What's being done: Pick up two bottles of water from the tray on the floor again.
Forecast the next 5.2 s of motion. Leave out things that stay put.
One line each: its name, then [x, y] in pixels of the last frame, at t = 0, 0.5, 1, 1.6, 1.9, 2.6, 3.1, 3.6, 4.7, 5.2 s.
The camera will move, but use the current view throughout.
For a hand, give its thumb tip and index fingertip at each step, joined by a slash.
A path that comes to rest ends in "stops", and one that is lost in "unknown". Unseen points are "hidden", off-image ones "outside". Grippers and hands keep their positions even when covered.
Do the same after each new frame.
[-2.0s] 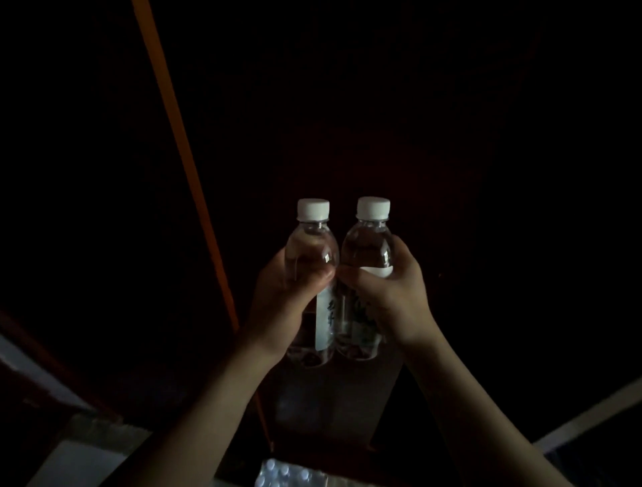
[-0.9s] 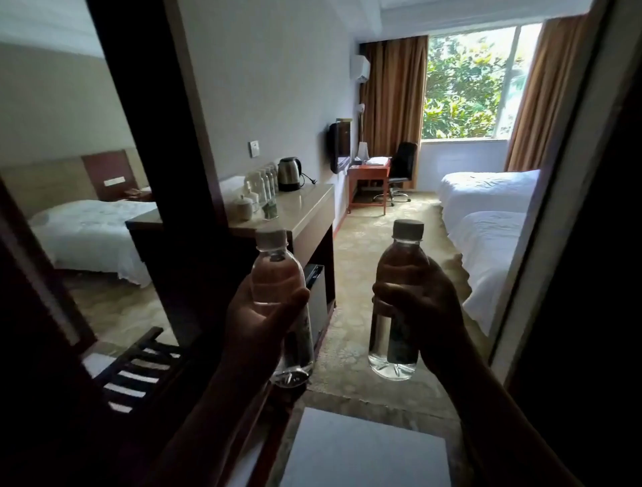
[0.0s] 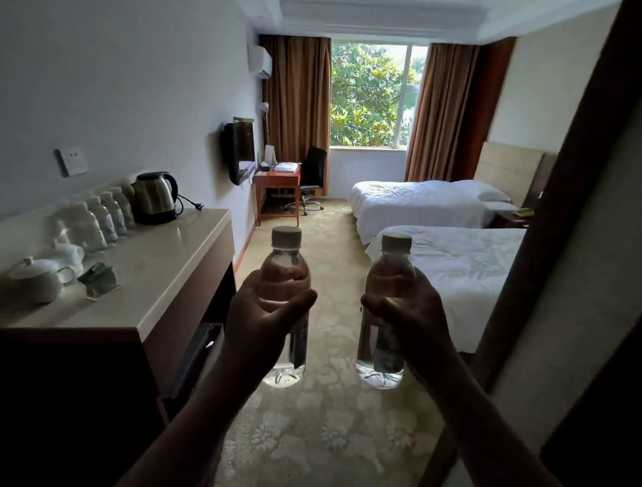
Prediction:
clear water bottle with white cap: [285, 307] [336, 216] [321, 176] [311, 157] [315, 152] [317, 143] [322, 138] [324, 136] [309, 137] [295, 139]
clear water bottle with white cap: [387, 311] [383, 211] [356, 178] [338, 155] [339, 153] [336, 141] [339, 136] [339, 134] [321, 133] [302, 138]
left hand: [320, 299]/[302, 282] [352, 207]/[345, 203] [331, 167]/[328, 165] [317, 151]/[316, 149] [320, 146]/[320, 145] [321, 139]/[321, 138] [326, 134]/[325, 134] [327, 132]/[326, 132] [313, 135]/[309, 135] [298, 137]/[295, 137]
right hand: [358, 302]/[376, 273] [369, 209]/[378, 198] [346, 178]/[352, 170] [333, 153]/[338, 151] [335, 151]/[337, 150] [332, 142]/[335, 139] [336, 137]/[339, 134] [337, 134]/[338, 133] [319, 133]/[319, 133] [300, 139]/[300, 137]

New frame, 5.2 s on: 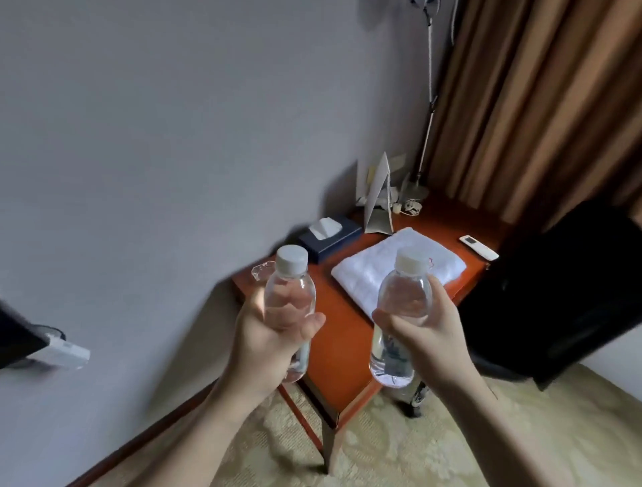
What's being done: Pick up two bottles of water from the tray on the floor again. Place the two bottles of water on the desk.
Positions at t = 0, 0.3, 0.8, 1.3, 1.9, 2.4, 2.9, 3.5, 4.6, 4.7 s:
clear water bottle with white cap: [290, 313] [295, 276] [297, 301] [300, 314] [284, 307] [267, 279] [268, 277] [272, 272] hidden hidden
clear water bottle with white cap: [401, 317] [345, 260] [319, 284] [323, 295] [313, 293] [287, 267] [286, 268] [286, 267] hidden hidden
left hand: [326, 314]/[310, 294] [317, 280]/[295, 265] [310, 305]/[293, 293] [312, 318]/[293, 306] [298, 315]/[284, 308] [281, 292]/[266, 286] [280, 291]/[267, 284] [281, 285]/[253, 279] unknown
right hand: [372, 318]/[389, 293] [332, 268]/[340, 251] [311, 294]/[314, 279] [317, 307]/[317, 288] [310, 305]/[309, 299] [288, 287]/[287, 274] [288, 287]/[287, 275] [291, 280]/[295, 256] unknown

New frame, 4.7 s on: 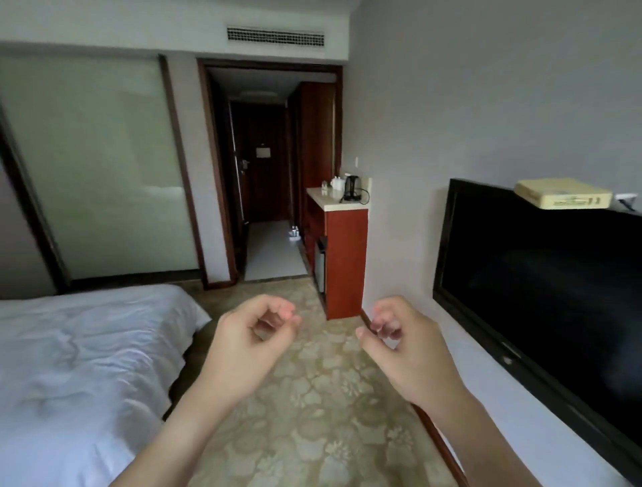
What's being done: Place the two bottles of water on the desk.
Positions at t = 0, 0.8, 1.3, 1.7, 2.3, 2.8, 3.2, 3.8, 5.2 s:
left hand: [298, 319]/[295, 314] [296, 218]/[295, 215] [269, 200]/[267, 197] [271, 188]/[270, 186] [260, 177]/[259, 175] [256, 172]/[255, 170] [264, 171]/[262, 169] [267, 165]/[266, 166] [263, 162]/[263, 162]
right hand: [359, 332]/[370, 321] [315, 219]/[317, 216] [285, 200]/[288, 198] [283, 189]/[286, 187] [269, 177]/[271, 175] [265, 171]/[266, 169] [273, 171]/[275, 169] [274, 167]/[276, 165] [268, 162]/[270, 161]

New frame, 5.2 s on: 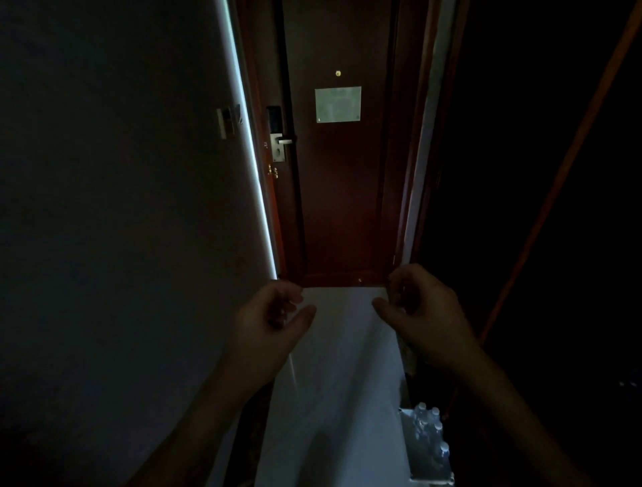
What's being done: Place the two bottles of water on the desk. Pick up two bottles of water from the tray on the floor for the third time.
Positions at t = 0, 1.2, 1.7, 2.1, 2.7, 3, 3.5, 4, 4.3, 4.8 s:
clear water bottle with white cap: hidden [421, 405] [421, 405] [421, 405] [421, 405] [422, 409] [446, 369] [505, 234] [506, 157] [522, 130]
clear water bottle with white cap: hidden [424, 418] [424, 418] [424, 418] [424, 418] [424, 423] [449, 386] [518, 253] [529, 176] [526, 141]
left hand: [311, 311]/[306, 300] [433, 191]/[436, 185] [461, 236]/[467, 234] [445, 317]/[452, 318] [414, 416]/[427, 411] [417, 421]/[424, 417] [437, 386]/[445, 380] [509, 256]/[523, 253] [518, 174]/[535, 168] [537, 139]/[563, 135]
right hand: [372, 302]/[384, 284] [451, 194]/[464, 189] [475, 242]/[488, 246] [460, 331]/[464, 333] [415, 418]/[428, 430] [416, 420]/[427, 433] [439, 387]/[449, 398] [511, 262]/[532, 269] [527, 179]/[557, 187] [529, 149]/[559, 153]

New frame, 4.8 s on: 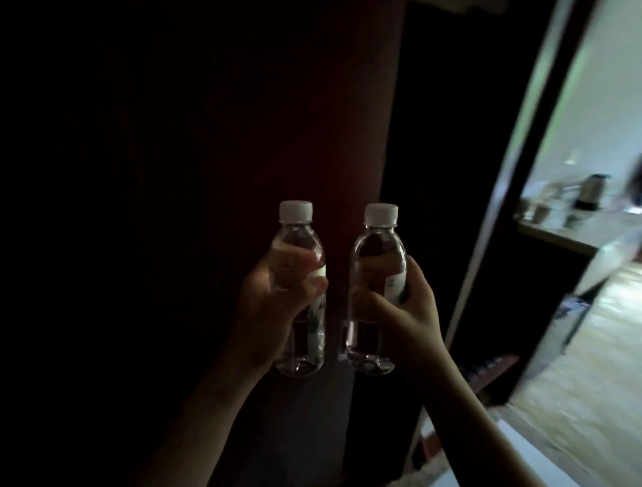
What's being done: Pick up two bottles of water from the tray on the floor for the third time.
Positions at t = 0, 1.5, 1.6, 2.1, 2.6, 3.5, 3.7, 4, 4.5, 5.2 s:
clear water bottle with white cap: [298, 289] outside outside outside outside outside outside outside outside outside
clear water bottle with white cap: [376, 289] outside outside outside outside outside outside outside outside outside
left hand: [321, 283]/[316, 261] outside outside outside outside outside outside outside outside outside
right hand: [356, 295]/[369, 273] outside outside outside outside outside outside outside outside outside

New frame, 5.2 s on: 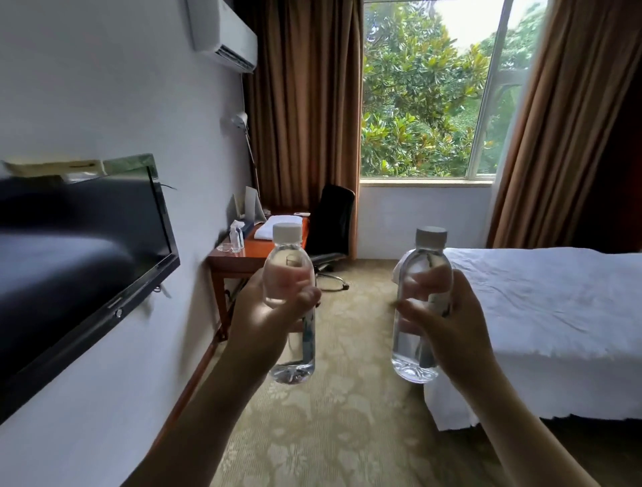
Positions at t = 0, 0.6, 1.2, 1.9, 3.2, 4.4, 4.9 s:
clear water bottle with white cap: [290, 303] [395, 203] [564, 209] outside outside outside outside
clear water bottle with white cap: [422, 305] [462, 220] [640, 238] outside outside outside outside
left hand: [314, 294]/[308, 276] [415, 205]/[409, 197] [579, 212]/[586, 203] outside outside outside outside
right hand: [394, 306]/[416, 284] [447, 212]/[470, 206] [621, 235]/outside outside outside outside outside

